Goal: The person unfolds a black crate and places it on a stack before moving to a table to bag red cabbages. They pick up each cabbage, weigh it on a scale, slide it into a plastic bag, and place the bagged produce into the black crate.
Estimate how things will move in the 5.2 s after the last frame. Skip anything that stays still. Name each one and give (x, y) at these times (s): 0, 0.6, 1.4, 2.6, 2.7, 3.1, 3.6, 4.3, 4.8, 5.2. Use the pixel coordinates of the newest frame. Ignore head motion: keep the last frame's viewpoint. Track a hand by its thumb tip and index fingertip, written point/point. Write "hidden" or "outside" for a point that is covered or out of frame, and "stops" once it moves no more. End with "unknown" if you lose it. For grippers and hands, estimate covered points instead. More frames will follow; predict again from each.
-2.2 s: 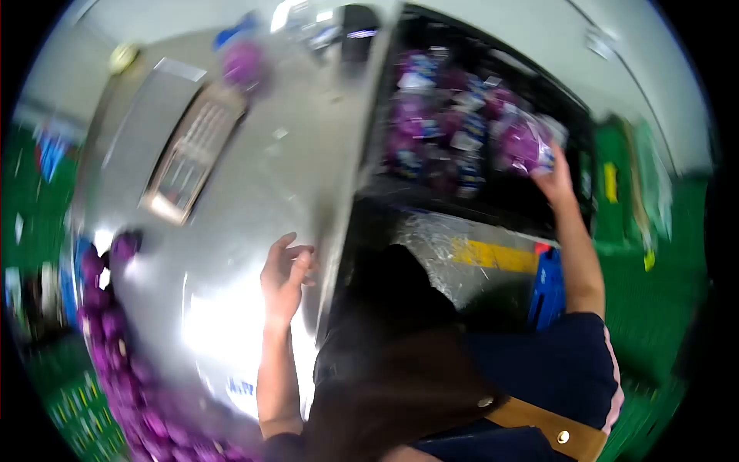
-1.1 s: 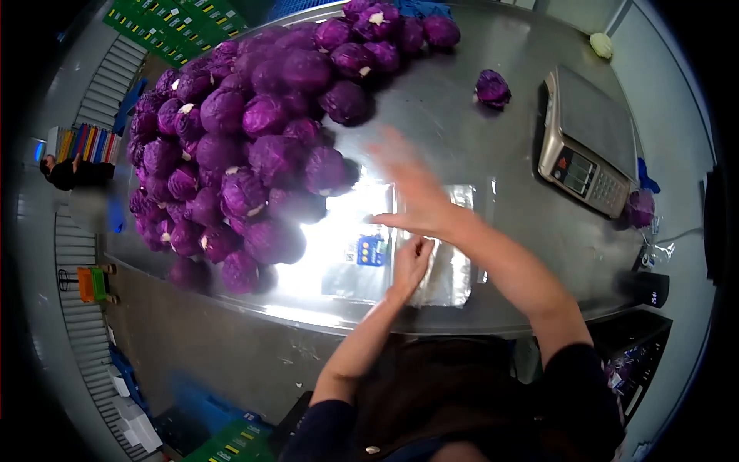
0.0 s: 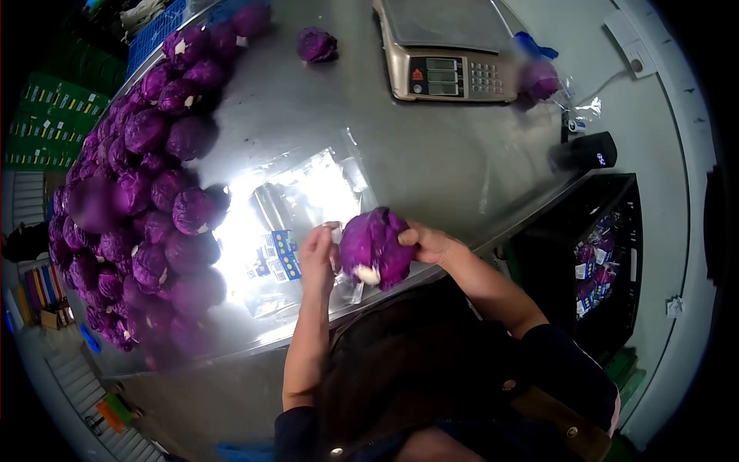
red cabbage: (376, 247) (406, 173) (364, 213) (417, 176) (400, 206) (400, 206) (400, 206) (400, 206) (416, 266) (404, 234)
clear plastic bag with label: (303, 248) (400, 177) (376, 231) (415, 212) (408, 220) (412, 250) (404, 253) (395, 253) (437, 267) (424, 245)
clear plastic bag with label: hidden (418, 104) (364, 95) stops
thin adhesive backing strip: hidden hidden hidden hidden hidden (372, 278) (459, 308) (415, 236) (490, 175) (490, 175)
left hand: (331, 228)/(341, 224) (408, 185)/(410, 175) (341, 223)/(347, 223) (365, 227)/(355, 235) (349, 241)/(343, 248) (366, 278)/(366, 276) (345, 296)/(340, 278) (338, 282)/(343, 268) (352, 216)/(358, 230) (362, 225)/(369, 235)
right hand: (396, 239)/(368, 225) (419, 181)/(448, 137) (383, 193)/(386, 196) (428, 233)/(444, 199) (437, 243)/(448, 212) (423, 294)/(427, 282) (505, 346)/(503, 346) (439, 283)/(432, 274) (517, 219)/(497, 226) (485, 218)/(470, 233)

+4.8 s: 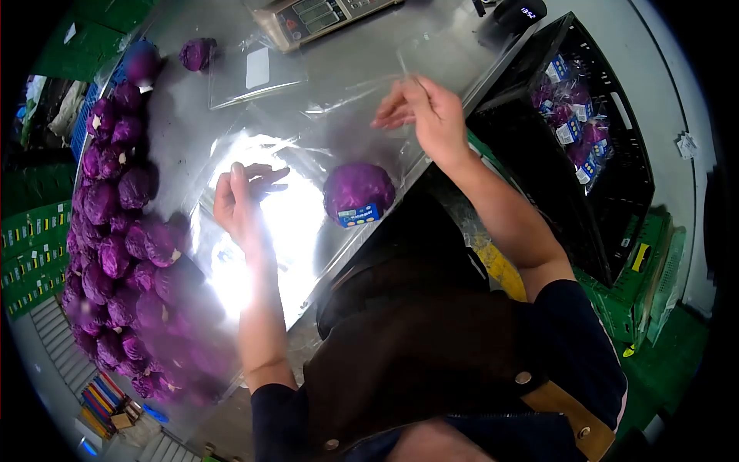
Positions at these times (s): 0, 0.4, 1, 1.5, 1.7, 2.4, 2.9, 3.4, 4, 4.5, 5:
red cabbage: (358, 193) (342, 170) (342, 160) (344, 164) (345, 169) (345, 177) (340, 182) (572, 161) (583, 165) hidden hidden
clear plastic bag with label: (344, 176) (347, 166) (341, 145) (339, 145) (340, 150) (349, 162) (355, 174) (595, 155) (583, 163) hidden hidden
clear plastic bag with label: (256, 68) (256, 68) (256, 68) (256, 68) (256, 68) (256, 68) (256, 68) (256, 68) (256, 68) (253, 69) (305, 156)
left hand: (237, 169)/(254, 179) (275, 176)/(290, 183) (273, 148)/(275, 148) (266, 147)/(269, 152) (256, 140)/(266, 147) (302, 145)/(311, 123) (350, 190)/(321, 149) (587, 144)/(579, 125) (305, 157)/(286, 164) (287, 128)/(279, 122) (242, 203)/(252, 203)
right hand: (408, 82)/(394, 102) (401, 109)/(395, 133) (393, 98)/(385, 100) (376, 101)/(374, 96) (382, 94)/(379, 97) (396, 126)/(400, 126) (354, 166)/(354, 144) (624, 170)/(607, 147) (580, 172)/(582, 176) (282, 56)/(288, 49) (306, 211)/(299, 205)

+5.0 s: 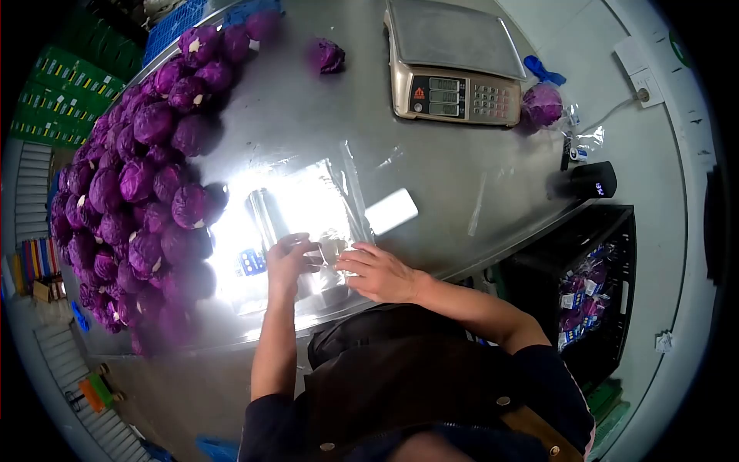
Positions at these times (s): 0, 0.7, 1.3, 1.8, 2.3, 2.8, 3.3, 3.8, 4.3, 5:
clear plastic bag with label: (367, 219) (349, 233) (337, 211) (368, 195) (416, 210) (425, 186) (410, 196) (376, 219) (383, 233) (392, 239)
red cabbage: (263, 25) (263, 25) (272, 19) (388, 231) (430, 233) (417, 184) (421, 176) (382, 190) stops
left hand: (300, 236)/(304, 236) (295, 228)/(303, 227) (284, 212)/(293, 214) (353, 182)/(360, 178) (415, 228)/(420, 212) (402, 179)/(404, 170) (380, 236)/(368, 213) (327, 257)/(323, 264) (330, 283)/(335, 286) (341, 294)/(340, 271)
right hand: (355, 279)/(352, 272) (316, 100)/(318, 80) (261, 23)/(281, 6) (414, 211)/(373, 179) (459, 228)/(453, 218) (491, 178)/(471, 166) (461, 185)/(471, 150) (411, 289)/(447, 251) (402, 329)/(405, 320) (354, 319)/(363, 308)

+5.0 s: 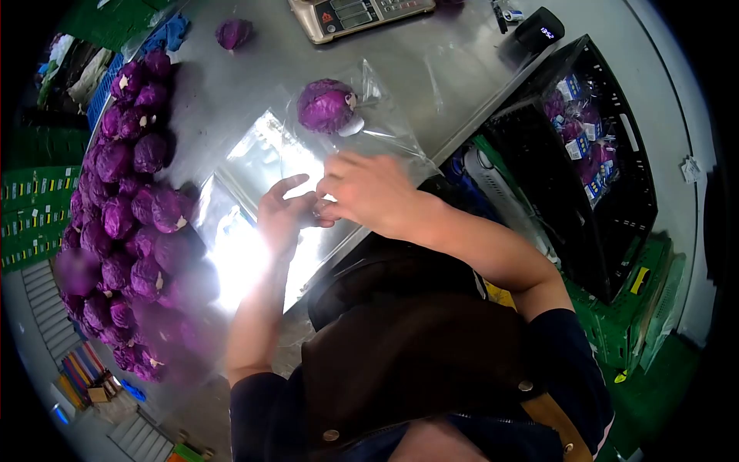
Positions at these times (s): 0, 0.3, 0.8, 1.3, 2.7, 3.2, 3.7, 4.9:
clear plastic bag with label: (352, 141) (344, 138) (336, 134) (351, 146) (631, 166) (601, 197) hidden hidden
red cabbage: (327, 106) (327, 106) (327, 106) (349, 151) (630, 169) (601, 197) hidden hidden
red cabbage: (171, 209) (171, 209) (171, 209) (171, 209) (171, 209) (171, 209) (171, 209) (291, 205)
clear plastic bag with label: hidden hidden hidden hidden hidden (282, 169) (253, 199) (244, 197)
thin adhesive backing strip: (322, 208) (508, 155) hidden hidden hidden hidden hidden hidden
left hand: (309, 198)/(304, 181) (296, 197)/(289, 177) (305, 192)/(271, 159) (290, 148)/(297, 159) (507, 123)/(495, 101) (314, 147)/(287, 163) (293, 163)/(281, 177) (264, 176)/(269, 170)
right hand: (325, 210)/(330, 194) (467, 199)/(458, 184) (422, 137)/(409, 97) (410, 119)/(402, 140) (648, 187)/(639, 170) (609, 212)/(613, 214) (489, 37)/(483, 14) (303, 183)/(280, 166)

